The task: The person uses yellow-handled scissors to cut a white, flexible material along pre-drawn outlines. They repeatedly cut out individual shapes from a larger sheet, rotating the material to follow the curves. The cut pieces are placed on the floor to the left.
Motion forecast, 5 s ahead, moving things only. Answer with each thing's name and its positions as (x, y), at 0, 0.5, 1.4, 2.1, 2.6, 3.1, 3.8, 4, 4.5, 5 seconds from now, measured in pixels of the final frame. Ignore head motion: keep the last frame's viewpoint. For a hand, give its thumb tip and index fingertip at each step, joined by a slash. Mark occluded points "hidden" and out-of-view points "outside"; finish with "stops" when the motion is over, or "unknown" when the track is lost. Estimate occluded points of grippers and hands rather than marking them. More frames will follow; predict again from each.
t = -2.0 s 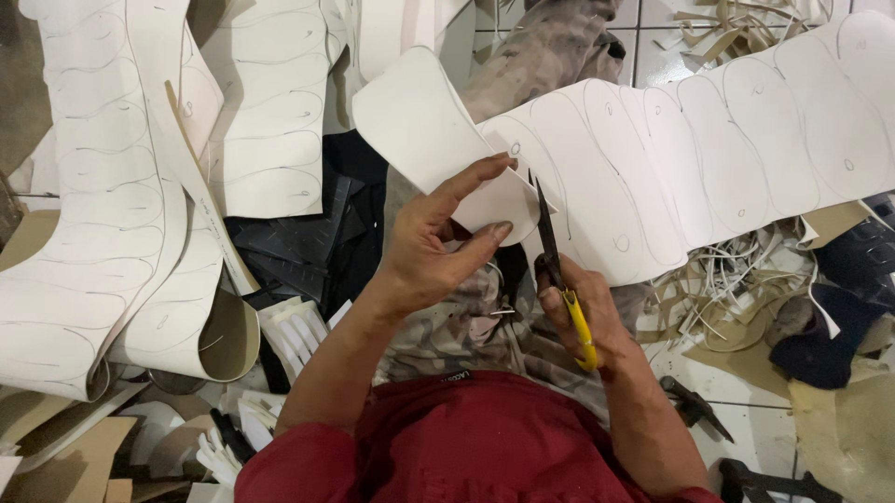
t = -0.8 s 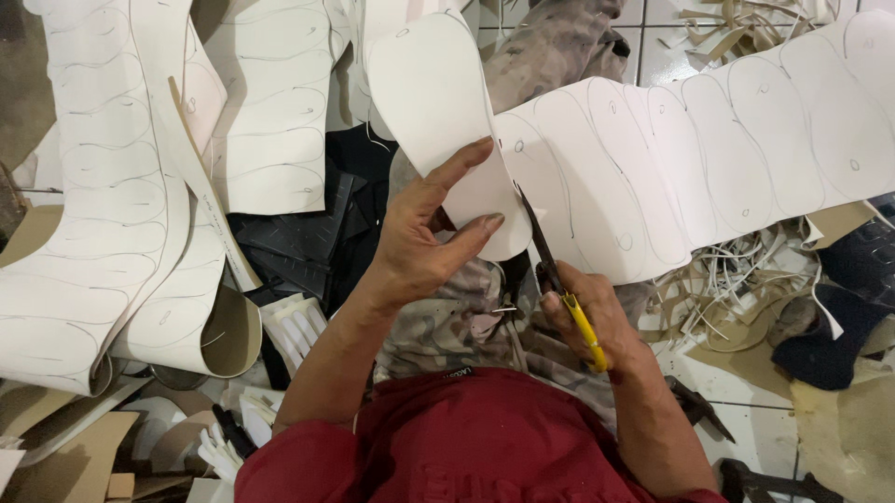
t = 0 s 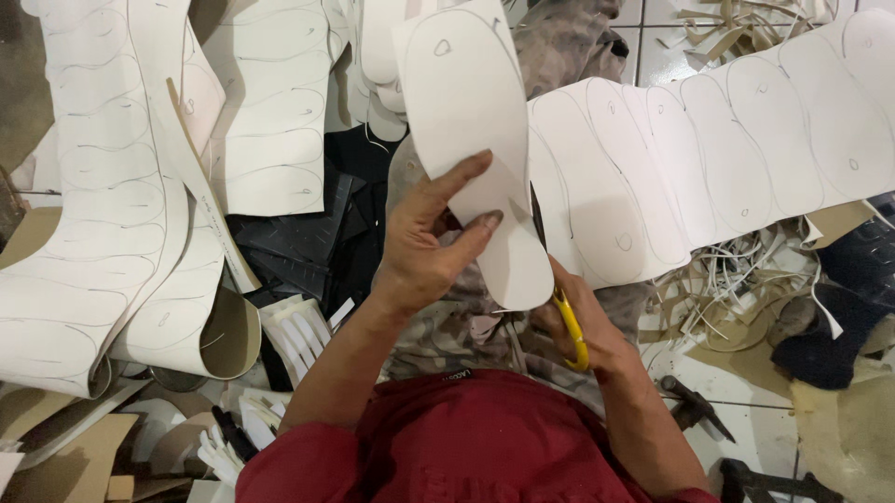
yellow-handled scissors: (554, 284) (568, 306) (579, 354) (566, 260) (563, 263) (555, 270) (563, 263) (568, 261) (570, 270) (572, 278)
white insole cutout: (475, 156) (487, 172) (506, 203) (517, 234) (513, 234) (494, 215) (507, 254) (508, 263) (492, 269) (464, 273)
left hand: (497, 219)/(483, 156) (506, 226)/(487, 167) (514, 230)/(508, 167) (520, 235)/(517, 183) (517, 235)/(512, 179) (502, 217)/(490, 160) (517, 245)/(520, 193) (526, 251)/(538, 203) (515, 256)/(532, 206) (493, 259)/(524, 212)
right hand: (534, 300)/(516, 271) (544, 300)/(543, 305) (531, 306)/(524, 283) (545, 263)/(524, 226) (558, 271)/(536, 279) (548, 285)/(543, 297) (560, 279)/(550, 291) (551, 271)/(531, 269) (565, 285)/(558, 297) (566, 298)/(572, 302)

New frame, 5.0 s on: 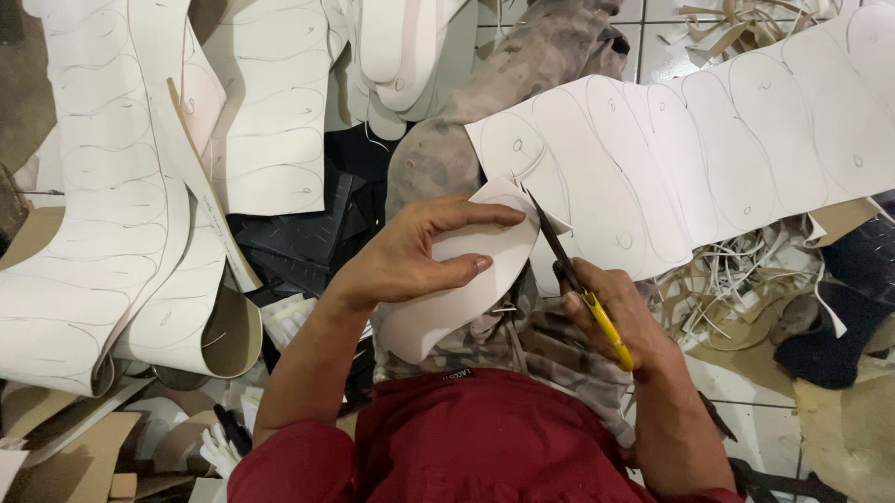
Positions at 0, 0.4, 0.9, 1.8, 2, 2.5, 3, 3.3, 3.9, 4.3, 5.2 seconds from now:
yellow-handled scissors: (572, 277) (571, 283) (566, 254) (578, 262) (582, 267) (581, 270) (564, 256) (574, 254) (575, 261) (575, 255) (587, 254)
white insole cutout: (461, 272) (445, 276) (456, 184) (436, 195) (437, 192) (417, 170) (468, 132) (455, 120) (458, 107) (473, 104) (479, 123)
left hand: (491, 259)/(522, 211) (474, 261)/(513, 220) (505, 251)/(514, 225) (528, 229)/(535, 220) (527, 234)/(534, 220) (509, 232)/(515, 210) (519, 195)/(480, 133) (538, 213)/(511, 155) (524, 213)/(508, 151) (530, 228)/(524, 165) (510, 217)/(511, 169)
right hand: (566, 297)/(572, 301) (571, 303)/(578, 311) (557, 273)/(543, 288) (572, 278)/(544, 278) (571, 279)/(555, 291) (574, 285)/(568, 298) (554, 270)/(537, 283) (566, 273)/(544, 263) (570, 271)/(557, 291) (566, 271)/(552, 281) (580, 273)/(561, 288)

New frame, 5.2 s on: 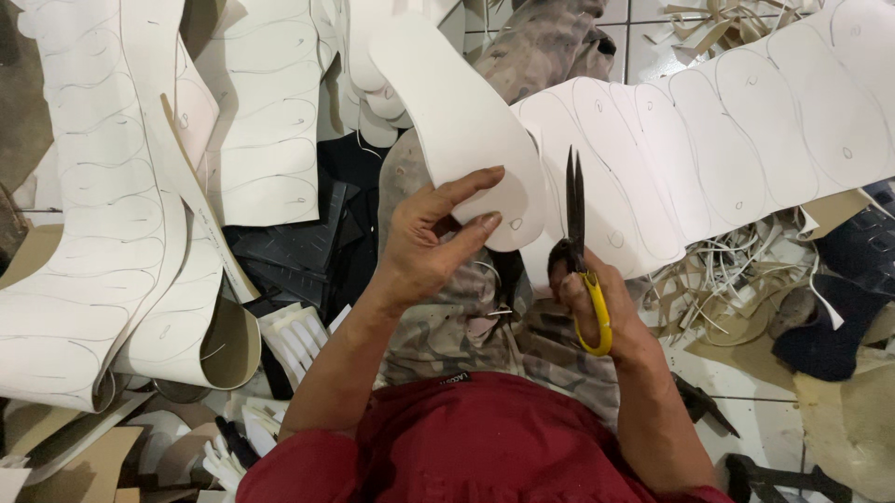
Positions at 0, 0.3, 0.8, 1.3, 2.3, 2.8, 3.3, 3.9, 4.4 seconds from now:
yellow-handled scissors: (576, 254) (558, 262) (572, 256) (608, 260) (619, 253) (624, 261) (640, 265) (676, 300) (682, 289)
white insole cutout: (464, 129) (457, 118) (464, 121) (386, 29) (390, 5) stops
long white sheet with traced outlines: (695, 147) (695, 147) (695, 147) (695, 147) (695, 147) (695, 147) (695, 147) (749, 137) (732, 114)
left hand: (495, 220)/(494, 174) (500, 225)/(500, 174) (490, 221)/(494, 179) (372, 72)/(345, 8) (409, 251)/(379, 212) (500, 294)/(482, 243) (530, 315)/(516, 282) (615, 225)/(609, 175) (557, 240)/(551, 186)
right hand: (570, 273)/(552, 289) (553, 283)/(540, 291) (560, 272)/(550, 297) (610, 263)/(584, 287) (618, 259)/(588, 281) (620, 264)/(592, 283) (636, 267)/(604, 285) (674, 308)/(655, 297) (665, 288)/(635, 295)

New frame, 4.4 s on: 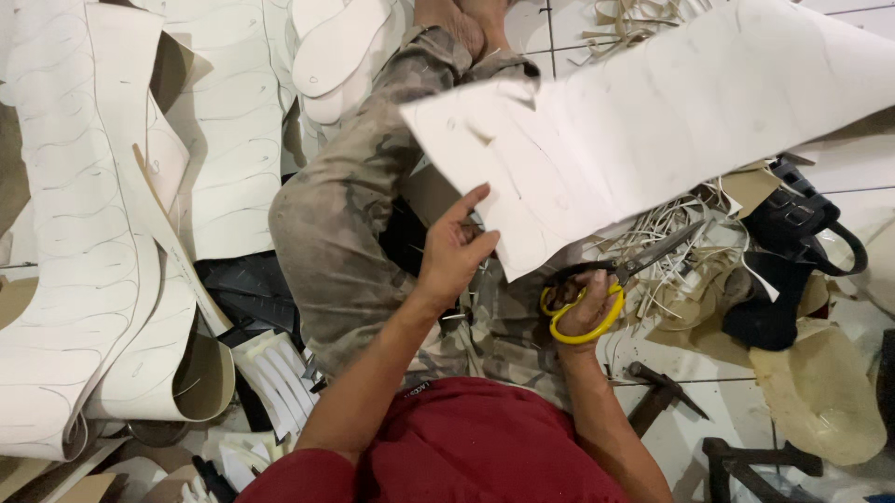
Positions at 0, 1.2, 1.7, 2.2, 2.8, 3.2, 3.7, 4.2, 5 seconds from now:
yellow-handled scissors: (615, 274) (650, 291) (656, 297) (667, 307) (598, 325) (524, 344) (513, 338) (516, 342) (508, 335)
long white sheet with traced outlines: (643, 119) (609, 169) (615, 163) (606, 168) (579, 161) (593, 150) (585, 144) (567, 155) (556, 157)
left hand: (492, 237)/(482, 190) (456, 281)/(457, 237) (460, 287)/(454, 243) (453, 301)/(452, 261) (435, 289)/(431, 249) (432, 227)/(429, 176) (450, 235)/(435, 172) (439, 237)/(429, 191) (436, 248)/(422, 191)
right hand: (600, 275)/(577, 285) (640, 289)/(621, 303) (642, 293)/(625, 303) (653, 300)/(636, 313) (596, 309)/(596, 335) (512, 350)/(508, 369) (507, 349)/(501, 363) (511, 351)/(517, 371) (500, 341)/(504, 358)

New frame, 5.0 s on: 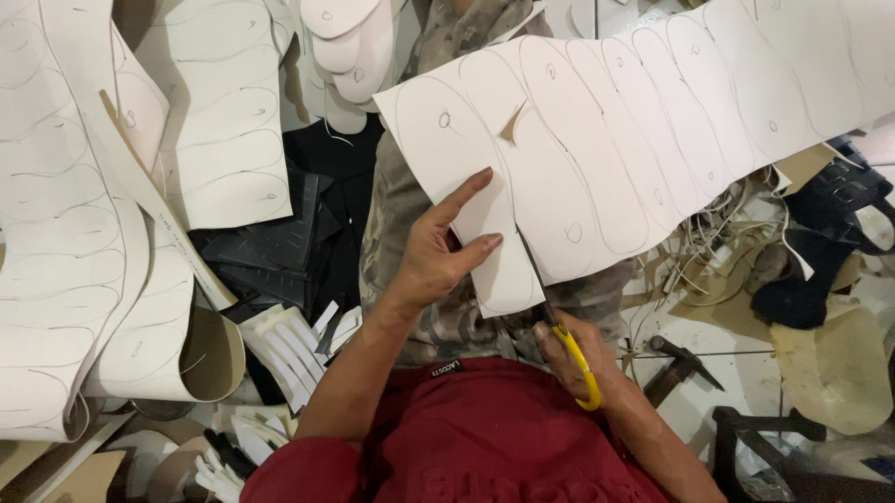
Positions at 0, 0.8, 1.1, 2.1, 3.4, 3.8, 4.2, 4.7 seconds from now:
yellow-handled scissors: (554, 321) (553, 318) (543, 311) (543, 284) (543, 249) (531, 233) (501, 255) (514, 270)
long white sheet with traced outlines: (636, 129) (639, 136) (641, 136) (639, 146) (643, 137) (671, 122) stops
white insole piece with squared corners: hidden hidden hidden hidden hidden (460, 237) (417, 209) (382, 150)
left hand: (498, 236)/(483, 169) (474, 223)/(476, 192) (460, 212)/(457, 154) (459, 194)/(428, 135) (475, 227)/(448, 157) (466, 231)/(443, 156) (414, 201)/(395, 172) (445, 222)/(402, 146)
right hand: (546, 327)/(548, 345) (525, 328)/(522, 347) (559, 317)/(532, 357) (546, 301)/(536, 333) (538, 265)/(548, 295) (524, 244)/(532, 273) (482, 274)/(487, 286) (506, 283)/(501, 305)

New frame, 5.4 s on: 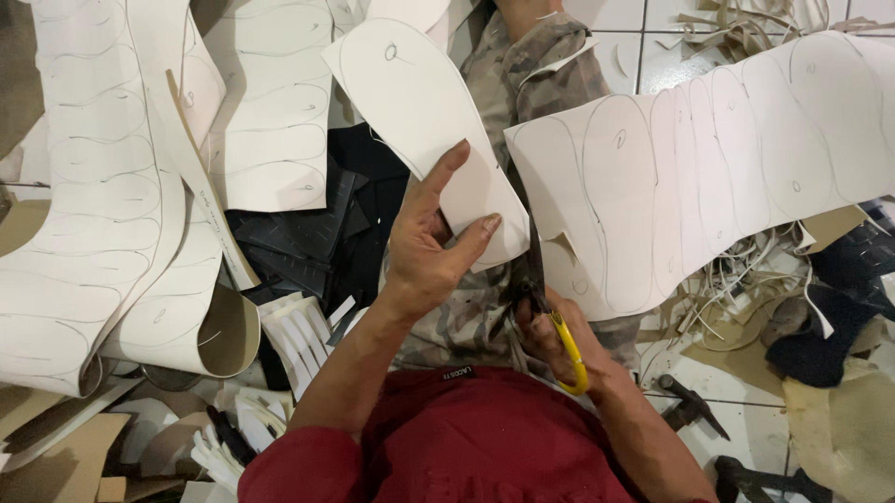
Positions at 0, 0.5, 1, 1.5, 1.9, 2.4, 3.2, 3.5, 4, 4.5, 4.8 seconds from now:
yellow-handled scissors: (541, 296) (547, 301) (550, 290) (549, 291) (563, 297) (567, 306) (564, 287) (567, 277) (562, 271) stops
white insole piece with squared corners: (431, 142) (428, 136) (468, 155) (473, 163) (478, 172) (484, 191) (499, 206) (515, 225) (498, 237) (516, 238) (511, 238)
left hand: (490, 216)/(456, 145) (487, 219)/(463, 149) (515, 236)/(495, 168) (488, 215)/(490, 179) (513, 234)/(501, 165) (498, 223)/(507, 191) (522, 240)/(511, 171) (530, 258)/(531, 190) (504, 237)/(500, 176) (520, 255)/(519, 192) (516, 256)/(517, 195)
right hand: (542, 310)/(520, 314) (542, 310)/(541, 324) (540, 300)/(531, 307) (545, 302)/(541, 315) (541, 304)/(528, 291) (547, 306)/(544, 315) (534, 319)/(535, 293) (537, 284)/(533, 268) (562, 286)/(543, 296) (557, 275)/(533, 279) (559, 280)/(549, 296)

